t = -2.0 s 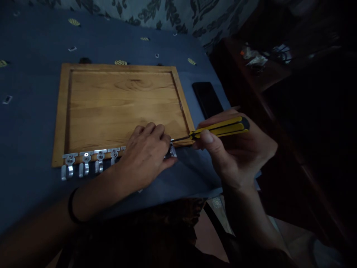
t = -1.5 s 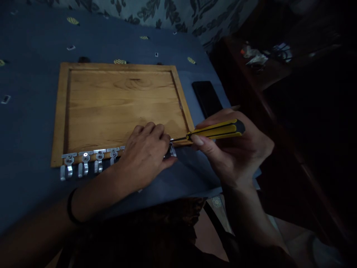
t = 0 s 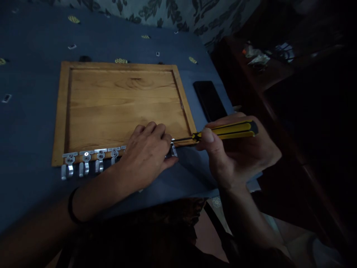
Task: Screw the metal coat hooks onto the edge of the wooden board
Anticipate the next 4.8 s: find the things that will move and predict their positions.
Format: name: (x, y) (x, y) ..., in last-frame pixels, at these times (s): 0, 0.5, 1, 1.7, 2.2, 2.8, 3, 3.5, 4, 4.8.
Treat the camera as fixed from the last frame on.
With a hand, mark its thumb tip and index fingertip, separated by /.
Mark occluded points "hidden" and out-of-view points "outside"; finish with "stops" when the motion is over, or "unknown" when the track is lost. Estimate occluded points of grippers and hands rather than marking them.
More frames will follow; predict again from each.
yellow and black screwdriver: (216, 133) (212, 134) (211, 136) (229, 139) (222, 138) (218, 150) (218, 142) (216, 137) (213, 135) (210, 137)
right hand: (196, 127)/(203, 131) (183, 133)/(200, 136) (185, 132)/(202, 137) (212, 132)/(221, 134) (203, 130)/(212, 135) (192, 144)/(205, 143) (194, 136)/(204, 139) (210, 141)/(206, 127) (191, 137)/(202, 134) (199, 142)/(201, 128)

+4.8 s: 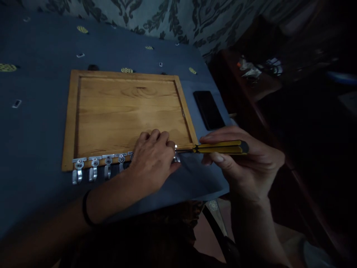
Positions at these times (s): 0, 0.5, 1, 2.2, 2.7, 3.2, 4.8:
yellow and black screwdriver: (213, 148) hidden hidden (216, 144) (215, 149) hidden (274, 154)

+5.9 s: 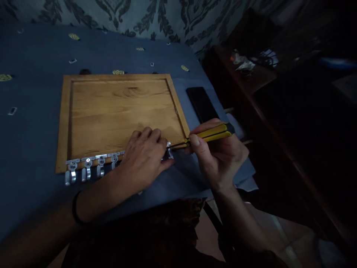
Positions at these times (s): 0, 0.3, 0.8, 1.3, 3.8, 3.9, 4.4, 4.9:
yellow and black screwdriver: (202, 137) (201, 136) (201, 137) (200, 132) hidden hidden (202, 131) (237, 138)
left hand: (170, 158)/(162, 147) (168, 158)/(162, 146) (169, 157)/(163, 145) (236, 126)/(239, 138) unknown
right hand: (185, 134)/(187, 137) (187, 132)/(188, 138) (188, 132)/(190, 144) (192, 136)/(195, 147) (175, 149)/(167, 145) stops

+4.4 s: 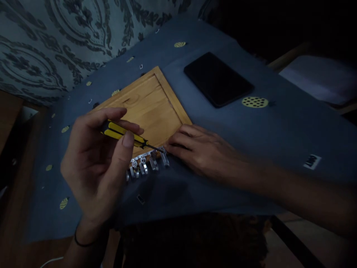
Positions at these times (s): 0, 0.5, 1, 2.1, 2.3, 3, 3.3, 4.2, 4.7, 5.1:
yellow and black screwdriver: (132, 139) (130, 148) (132, 142) (128, 144) (129, 146) (129, 148) (131, 146) (123, 144) (119, 148) (120, 147)

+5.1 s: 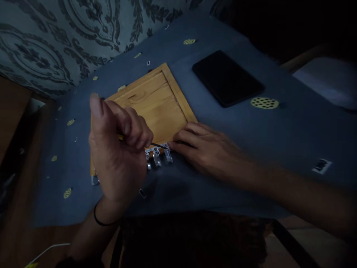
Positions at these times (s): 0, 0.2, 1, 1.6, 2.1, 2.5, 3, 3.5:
yellow and black screwdriver: (132, 138) (142, 139) (153, 136) (137, 137) (142, 138) (167, 142) (168, 138) (163, 139)
left hand: (88, 75)/(127, 138) (113, 69)/(128, 142) (147, 81)/(128, 140) (102, 89)/(107, 146) (101, 94)/(126, 144) (150, 106)/(166, 135) (161, 97)/(151, 149) (150, 96)/(137, 148)

